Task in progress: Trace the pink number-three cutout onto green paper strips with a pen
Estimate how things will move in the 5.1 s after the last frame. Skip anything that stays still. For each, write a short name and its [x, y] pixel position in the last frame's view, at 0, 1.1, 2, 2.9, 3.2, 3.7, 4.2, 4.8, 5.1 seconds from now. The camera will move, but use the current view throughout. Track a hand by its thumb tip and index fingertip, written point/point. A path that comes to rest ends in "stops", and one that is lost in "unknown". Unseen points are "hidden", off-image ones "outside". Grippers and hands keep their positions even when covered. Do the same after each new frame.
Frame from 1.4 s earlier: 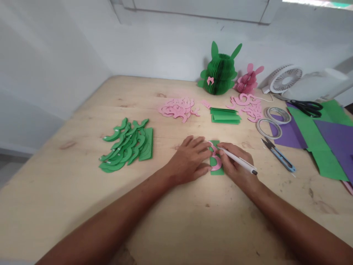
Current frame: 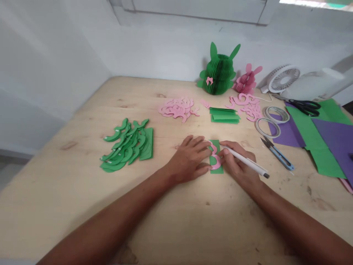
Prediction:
white pen: [245, 160] [240, 159] stops
right hand: [225, 151]/[220, 146] [221, 153]/[216, 151] [219, 156]/[220, 158] [217, 156]/[217, 157] [217, 157]/[217, 159] [216, 158]/[216, 158] [217, 157]/[218, 159] stops

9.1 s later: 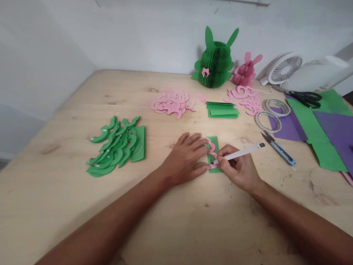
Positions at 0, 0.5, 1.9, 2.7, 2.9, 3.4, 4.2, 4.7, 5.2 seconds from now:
right hand: [218, 159]/[218, 163] [220, 158]/[221, 162] [224, 155]/[224, 160] [223, 153]/[223, 158] [223, 153]/[223, 157] [222, 152]/[222, 157] stops

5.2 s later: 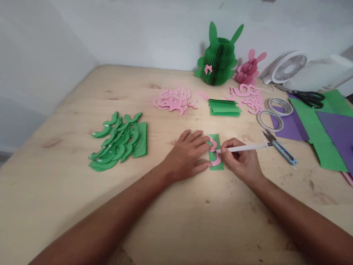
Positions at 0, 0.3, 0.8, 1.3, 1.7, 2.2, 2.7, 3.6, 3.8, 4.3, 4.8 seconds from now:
right hand: [222, 150]/[222, 154] [223, 150]/[223, 153] [224, 150]/[224, 154] [224, 151]/[224, 155] [225, 152]/[225, 156] [224, 153]/[224, 156] [224, 153]/[225, 158] [222, 155]/[223, 159] [222, 154]/[223, 160] [219, 156]/[219, 160] [221, 152]/[221, 157]

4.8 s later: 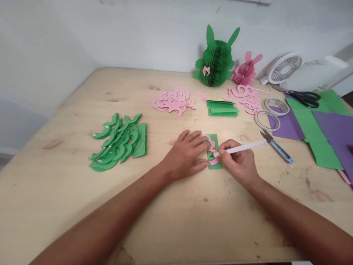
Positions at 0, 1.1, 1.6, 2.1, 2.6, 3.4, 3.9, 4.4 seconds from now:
white pen: [240, 148] [244, 145] [233, 147] [228, 152] stops
pink number-three cutout: [212, 150] [215, 154] [206, 156] [207, 158] [207, 157] [204, 154] [186, 152] [188, 161]
green paper strip: [213, 152] [219, 156] [209, 157] stops
left hand: [208, 162]/[209, 152] [210, 160]/[212, 153] [204, 168]/[208, 159] [201, 172]/[206, 166] [199, 165]/[200, 163] [195, 157]/[195, 159] [182, 156]/[180, 158] [185, 155]/[191, 154]
right hand: [219, 151]/[219, 156] [234, 138]/[224, 134] [225, 143]/[219, 137] [221, 149]/[212, 142] stops

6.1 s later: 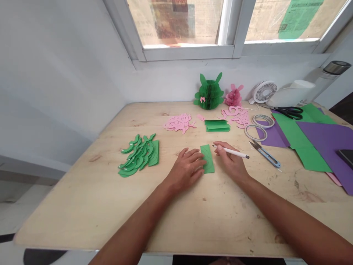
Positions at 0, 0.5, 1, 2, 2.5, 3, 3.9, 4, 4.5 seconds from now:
right hand: [218, 146]/[214, 146] [216, 149]/[214, 149] [214, 152]/[215, 152] [210, 151]/[210, 153] [211, 151]/[211, 153] [210, 151]/[211, 154] [210, 154]/[210, 156] stops

